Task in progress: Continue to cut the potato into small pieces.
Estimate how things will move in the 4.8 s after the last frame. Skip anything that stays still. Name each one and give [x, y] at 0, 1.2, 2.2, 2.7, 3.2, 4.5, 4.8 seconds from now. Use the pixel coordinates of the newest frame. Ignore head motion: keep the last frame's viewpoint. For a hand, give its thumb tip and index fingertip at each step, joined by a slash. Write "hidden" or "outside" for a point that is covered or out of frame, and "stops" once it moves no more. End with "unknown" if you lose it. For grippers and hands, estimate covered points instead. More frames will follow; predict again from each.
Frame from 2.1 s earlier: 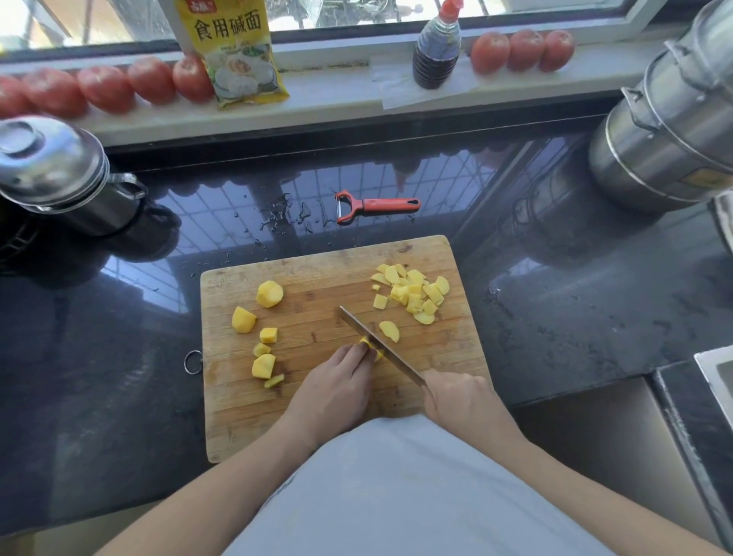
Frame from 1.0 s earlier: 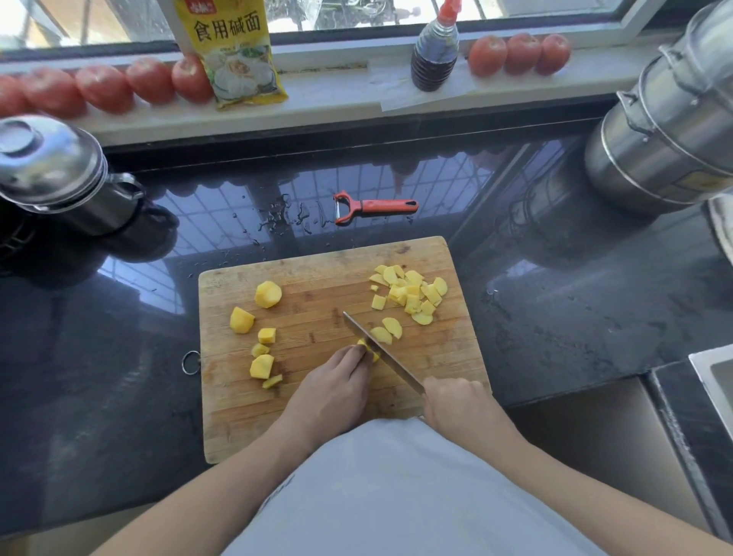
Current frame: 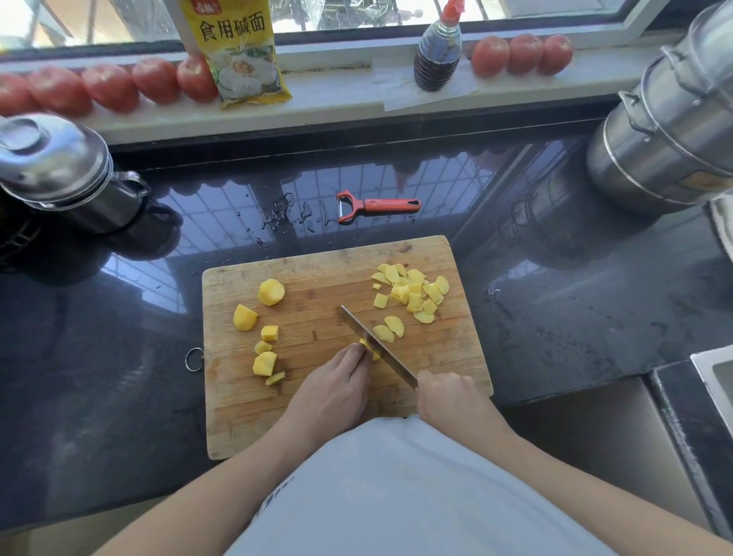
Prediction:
cleaver with wooden handle: [384, 351] [365, 333] [375, 339] [381, 354] [363, 327] [378, 351] [378, 354]
left hand: [361, 377]/[366, 350] [356, 379]/[364, 351] [357, 380]/[364, 351] [358, 383]/[363, 355] [359, 376]/[365, 356] [360, 364]/[369, 376] [361, 366]/[370, 379]
right hand: [426, 385]/[427, 392] [405, 371]/[401, 375] [405, 372]/[414, 382] [418, 391]/[423, 400] [394, 356]/[398, 363] [422, 387]/[425, 395] [416, 385]/[418, 393]

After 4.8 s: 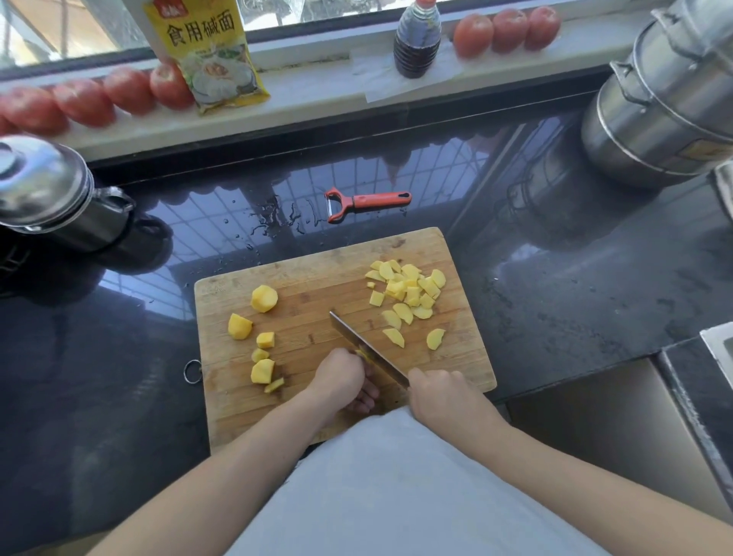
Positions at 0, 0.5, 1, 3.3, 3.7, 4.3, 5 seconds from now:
cleaver with wooden handle: [374, 354] [369, 349] [358, 342] [435, 328] [432, 333] [429, 364] [415, 317]
small bunch of potato slices: hidden hidden hidden [444, 318] [428, 318] [401, 315] hidden
left hand: [359, 367]/[369, 380] [357, 365]/[371, 377] [359, 368]/[371, 380] [374, 341]/[379, 338] [420, 349]/[439, 348] [285, 339]/[306, 322] [232, 341]/[229, 307]
right hand: [416, 383]/[417, 391] [411, 382]/[417, 390] [397, 371]/[397, 378] [481, 336]/[475, 331] [484, 331]/[470, 327] [495, 381]/[487, 378] [458, 334]/[458, 345]

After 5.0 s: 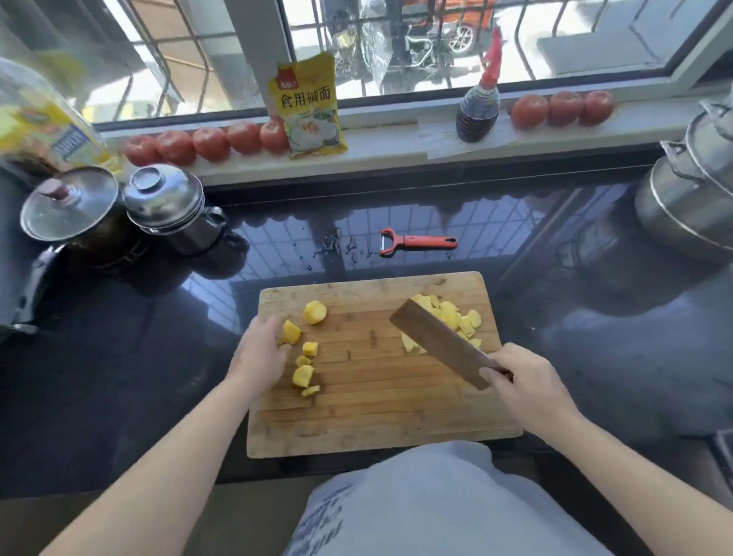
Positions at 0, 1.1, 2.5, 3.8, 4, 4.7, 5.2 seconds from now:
cleaver with wooden handle: [447, 347] [406, 365] [387, 356] [402, 371] [396, 380] [397, 357] [400, 378]
peeled potato wedge: [290, 332] [384, 387] [392, 382] stops
left hand: [284, 343]/[286, 314] [369, 399]/[379, 389] [382, 388]/[385, 397] [384, 388]/[387, 393] [382, 391]/[387, 392] [383, 389]/[385, 391] [391, 384]/[396, 390]
right hand: [486, 370]/[485, 380] [434, 395]/[440, 408] [436, 388]/[436, 390] [454, 416]/[458, 414] [468, 434]/[457, 424] [435, 385]/[442, 394] [460, 429]/[458, 422]

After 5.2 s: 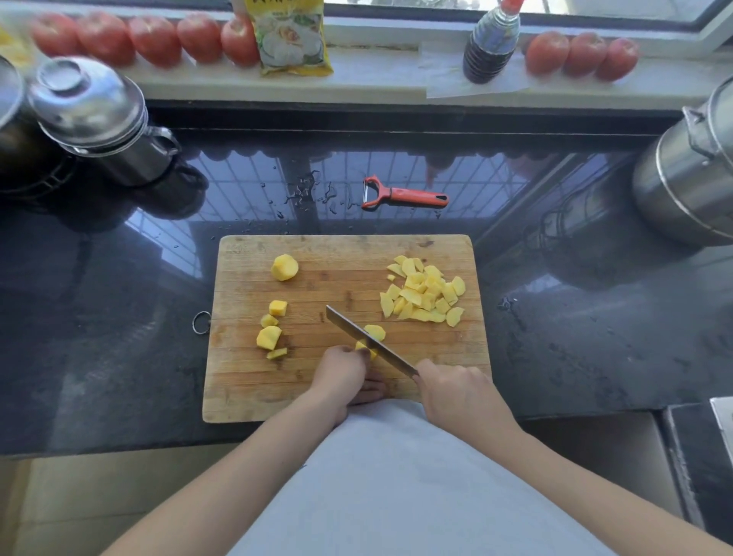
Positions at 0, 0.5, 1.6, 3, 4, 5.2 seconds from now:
cleaver with wooden handle: [377, 346] [385, 356] [382, 357] [376, 358] [375, 353] [364, 365]
left hand: [366, 351]/[370, 357] [362, 355]/[370, 356] [364, 358]/[373, 362] [358, 353]/[376, 363] [357, 358]/[373, 369] [284, 339]/[296, 325]
right hand: [435, 400]/[435, 396] [452, 416]/[445, 400] [454, 426]/[446, 406] [442, 418]/[440, 410] [424, 392]/[429, 396] [409, 388]/[416, 400]

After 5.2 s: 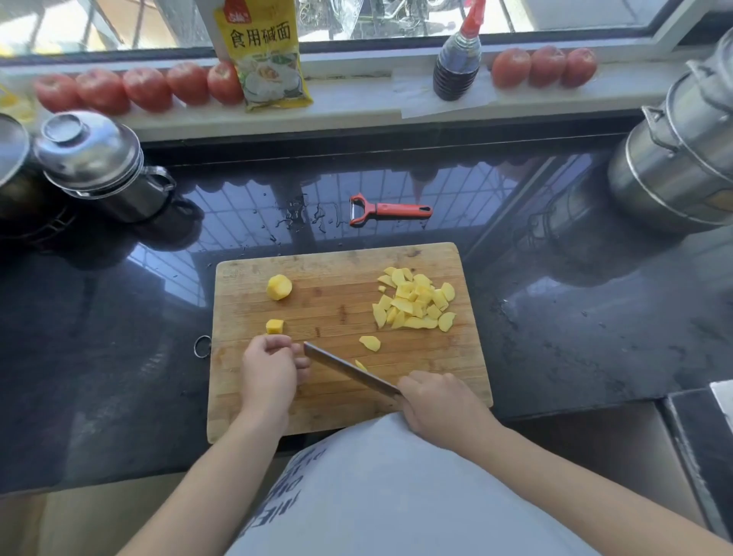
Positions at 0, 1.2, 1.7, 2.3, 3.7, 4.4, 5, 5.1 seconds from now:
cleaver with wooden handle: [360, 375] [424, 348] [426, 357] [386, 362] [359, 364] [338, 350] [373, 364] [373, 364]
round peeled potato chunk: [278, 287] [278, 287] [278, 287] [286, 292] [346, 367] [347, 369] [361, 365] [361, 366]
left hand: [281, 356]/[291, 341] [418, 343]/[429, 315] [380, 341]/[412, 340] [291, 296]/[296, 291] [339, 375]/[342, 374] [335, 375]/[344, 376] [346, 372]/[358, 368] [346, 372]/[358, 368]
right hand: [405, 394]/[413, 405] [464, 354]/[450, 354] [475, 381]/[458, 372] [431, 385]/[423, 388] [416, 409]/[411, 409] [393, 381]/[390, 385] [428, 404]/[428, 409] [434, 414]/[432, 415]

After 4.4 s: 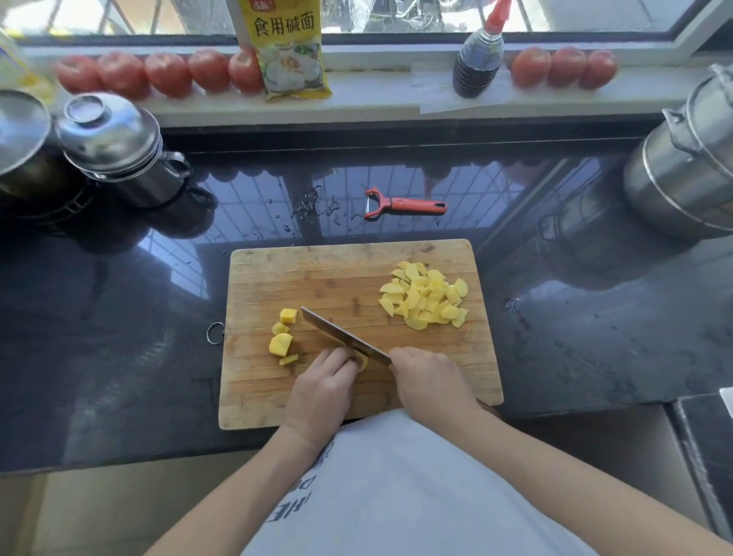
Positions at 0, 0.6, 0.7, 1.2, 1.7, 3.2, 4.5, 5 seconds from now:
cleaver with wooden handle: [353, 340] [387, 356] [386, 357] [376, 333] [383, 352] [363, 333] [381, 357] [376, 353]
left hand: [348, 366]/[357, 367] [359, 363]/[371, 360] [358, 364]/[370, 360] [362, 364]/[365, 361] [365, 350]/[368, 364] [363, 356]/[375, 353] [362, 357]/[366, 358] [360, 362]/[372, 359]
right hand: [407, 373]/[404, 377] [441, 398]/[441, 402] [446, 408]/[445, 408] [415, 363]/[419, 378] [428, 383]/[430, 391] [406, 361]/[407, 371] [425, 386]/[433, 396] [423, 380]/[423, 385]

